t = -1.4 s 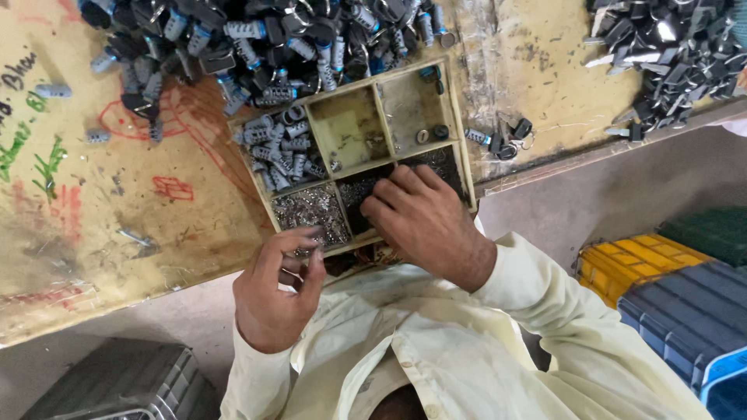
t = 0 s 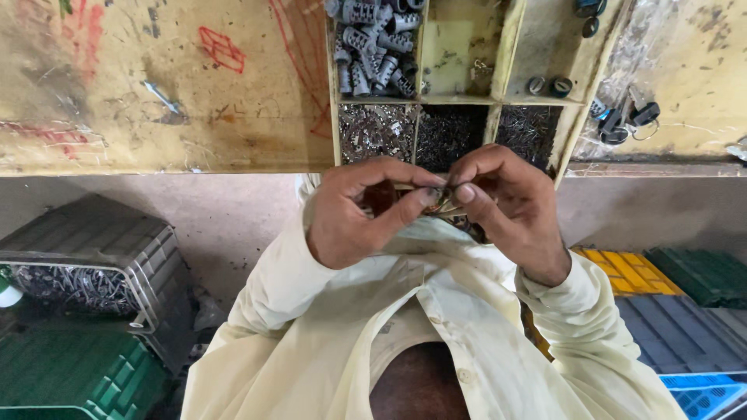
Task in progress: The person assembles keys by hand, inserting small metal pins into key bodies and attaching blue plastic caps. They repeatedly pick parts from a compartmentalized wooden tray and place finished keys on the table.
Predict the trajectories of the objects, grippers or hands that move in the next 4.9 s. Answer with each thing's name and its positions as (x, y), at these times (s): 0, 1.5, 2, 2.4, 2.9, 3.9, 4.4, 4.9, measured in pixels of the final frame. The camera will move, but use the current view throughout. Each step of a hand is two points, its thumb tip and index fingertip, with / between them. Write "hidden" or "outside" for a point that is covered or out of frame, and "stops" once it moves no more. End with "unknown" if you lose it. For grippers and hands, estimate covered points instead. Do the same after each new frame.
grey slotted lock cylinder: hidden hidden hidden hidden hidden (377, 94) (434, 196) (427, 186)
small metal lock insert: (441, 194) (446, 185) (496, 185) (491, 177) (473, 182) (349, 156) (423, 194) hidden
left hand: (424, 201)/(434, 185) (438, 196)/(443, 181) (478, 193)/(491, 183) (472, 181)/(492, 180) (465, 188)/(470, 180) (332, 162)/(332, 148) (418, 210)/(405, 193) (428, 199)/(428, 168)
right hand: (462, 189)/(462, 180) (502, 147)/(513, 144) (521, 187)/(543, 190) (491, 178)/(520, 184) (476, 184)/(500, 189) (383, 110)/(395, 81) (450, 193)/(454, 182) (443, 183)/(460, 169)

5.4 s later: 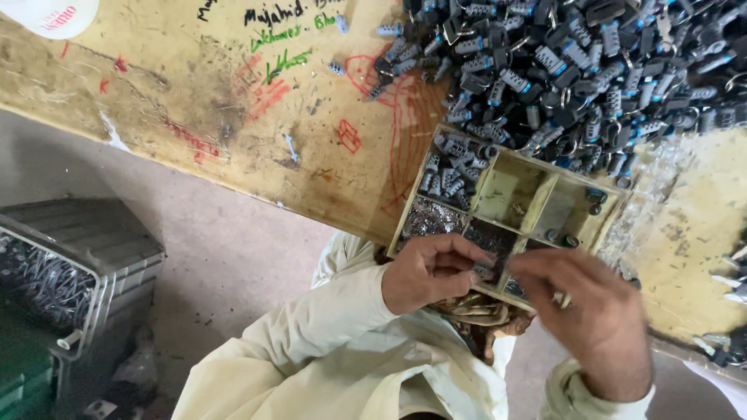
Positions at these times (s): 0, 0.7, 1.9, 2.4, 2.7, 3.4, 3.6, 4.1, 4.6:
black-headed keys on a ring with a grey lock cylinder: (618, 290) (618, 290) (618, 290) (618, 290) (618, 290) (621, 293) (652, 288) (551, 290) (543, 278)
grey slotted lock cylinder: (482, 271) (483, 281) (494, 284) (502, 276) (491, 293) (509, 285) (509, 278) (522, 292) (504, 282)
blue cylinder cap: hidden hidden (519, 279) (510, 281) (501, 299) (521, 292) (520, 285) (533, 299) (511, 285)
left hand: (471, 283)/(486, 264) (475, 288)/(487, 271) (477, 283)/(503, 277) (479, 281)/(505, 260) (494, 305)/(514, 285) (508, 300)/(526, 283) (503, 290)/(520, 274) (516, 302)/(534, 289) (495, 288)/(512, 276)
right hand: (526, 272)/(529, 258) (584, 220)/(591, 215) (512, 291)/(538, 270) (513, 287)/(524, 276) (506, 306)/(519, 291) (625, 313)/(653, 296) (642, 299)/(657, 300) (547, 309)/(551, 308) (548, 292)/(565, 293)

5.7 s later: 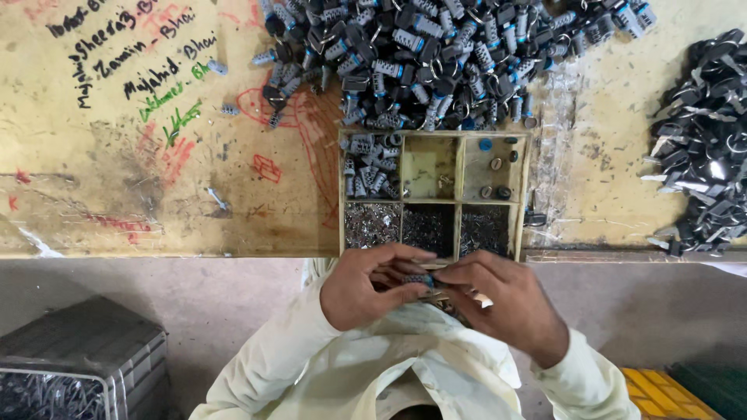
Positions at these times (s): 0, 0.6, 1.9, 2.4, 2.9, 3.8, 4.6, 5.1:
black-headed keys on a ring with a grey lock cylinder: (449, 283) (552, 207) stops
small metal lock insert: hidden (369, 250) (424, 257) (430, 263) (425, 265) (423, 261) (416, 264) (421, 260)
left hand: (422, 292)/(430, 256) (377, 256)/(375, 247) (404, 269)/(412, 255) (413, 272)/(421, 261) (405, 280)/(417, 269) (405, 280)/(410, 265) (412, 275)/(408, 253) (418, 273)/(424, 259)
right hand: (453, 288)/(450, 274) (448, 240)/(450, 226) (439, 266)/(439, 258) (440, 264)/(443, 267) (434, 270)/(439, 266) (433, 264)/(438, 260) (458, 251)/(460, 241) (463, 250)/(468, 235)

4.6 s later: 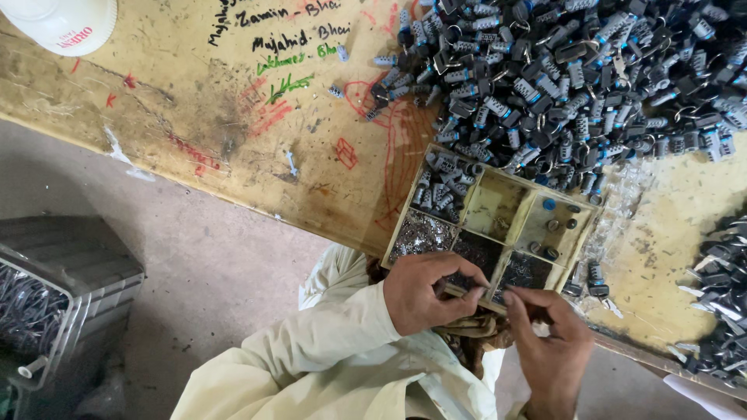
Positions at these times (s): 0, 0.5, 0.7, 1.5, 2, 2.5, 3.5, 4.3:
grey slotted lock cylinder: hidden hidden hidden hidden hidden hidden (475, 201) (476, 299)
small metal lock insert: (483, 289) (483, 288) (486, 291) (495, 290) (498, 284) (476, 296) (444, 258) (471, 294)
left hand: (477, 297)/(477, 277) (478, 298)/(483, 289) (478, 301)/(482, 290) (485, 293)/(497, 292) (485, 282)/(492, 294) (466, 301)/(471, 299) (440, 265)/(440, 255) (467, 304)/(459, 290)
right hand: (510, 296)/(515, 287) (513, 297)/(522, 286) (516, 295)/(528, 286) (503, 301)/(519, 301) (499, 288)/(518, 291) (485, 301)/(489, 297) (475, 212)/(489, 204) (488, 297)/(494, 288)

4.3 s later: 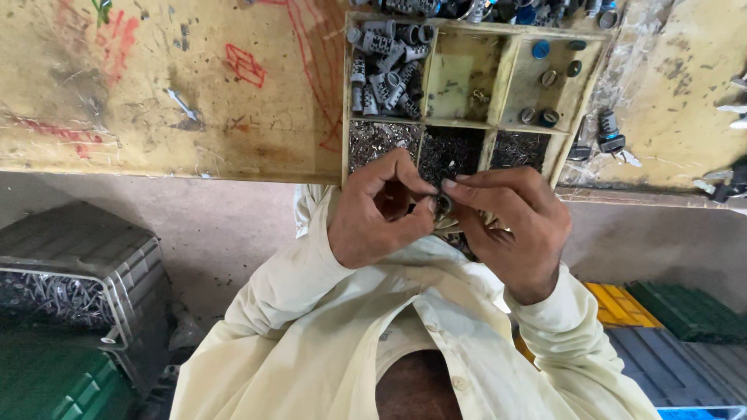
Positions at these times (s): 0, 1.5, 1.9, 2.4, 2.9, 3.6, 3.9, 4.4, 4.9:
black-headed keys on a ring with a grey lock cylinder: (610, 140) (610, 140) (610, 140) (610, 140) (610, 140) (610, 140) (610, 140) (610, 140) (631, 118)
grey slotted lock cylinder: (441, 203) (436, 196) (432, 192) (447, 193) (450, 190) (443, 175) (446, 185) (464, 226) (450, 195)
blue cylinder cap: hidden hidden hidden hidden (465, 183) (458, 173) (461, 184) (489, 216) (471, 196)
left hand: (432, 211)/(417, 198) (428, 215)/(438, 184) (426, 210)/(436, 182) (436, 208)/(452, 179) (429, 198)/(455, 175) (429, 199)/(442, 167) (436, 213)/(447, 174) (470, 249)/(483, 215) (457, 217)/(469, 186)
right hand: (458, 194)/(459, 185) (545, 57)/(554, 55) (545, 82)/(556, 60) (479, 169)/(480, 160) (477, 191)/(482, 169) (478, 180)/(486, 162) (486, 179)/(488, 166) (506, 206)/(506, 196) (622, 132)/(656, 125)

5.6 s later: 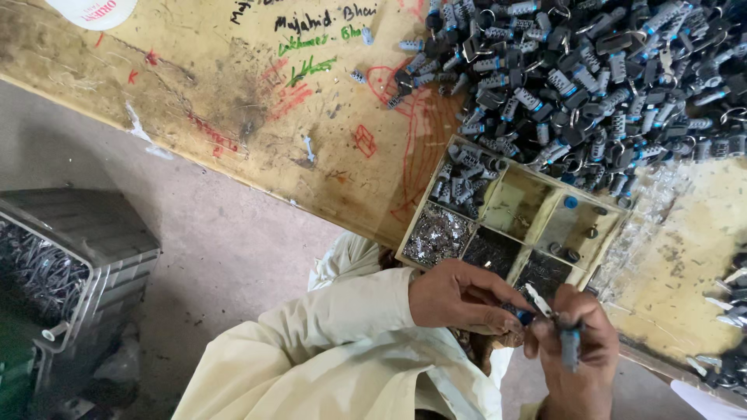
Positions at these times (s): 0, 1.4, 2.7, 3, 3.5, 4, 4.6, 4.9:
black-headed keys on a ring with a grey lock cylinder: (566, 327) hidden hidden hidden (556, 315) (563, 297) (565, 307) (574, 315)
grey slotted lock cylinder: (511, 310) (488, 274) (492, 292) (505, 298) (500, 306) (495, 313) (488, 306) (499, 312)
blue cylinder cap: (524, 316) (502, 279) (503, 300) (513, 306) (508, 312) (503, 317) (496, 309) (508, 315)
left hand: (508, 320)/(530, 310) (487, 289)/(501, 274) (491, 309)/(506, 294) (503, 312)/(517, 297) (510, 331)/(520, 323) (494, 316)/(505, 310) (488, 309)/(499, 308) (498, 313)/(505, 315)
right hand: (541, 323)/(556, 322) outside (617, 306)/(620, 291) (598, 318)/(617, 296) (558, 336)/(575, 321) (546, 326)/(575, 310) (543, 326)/(570, 313) (561, 326)/(585, 316)

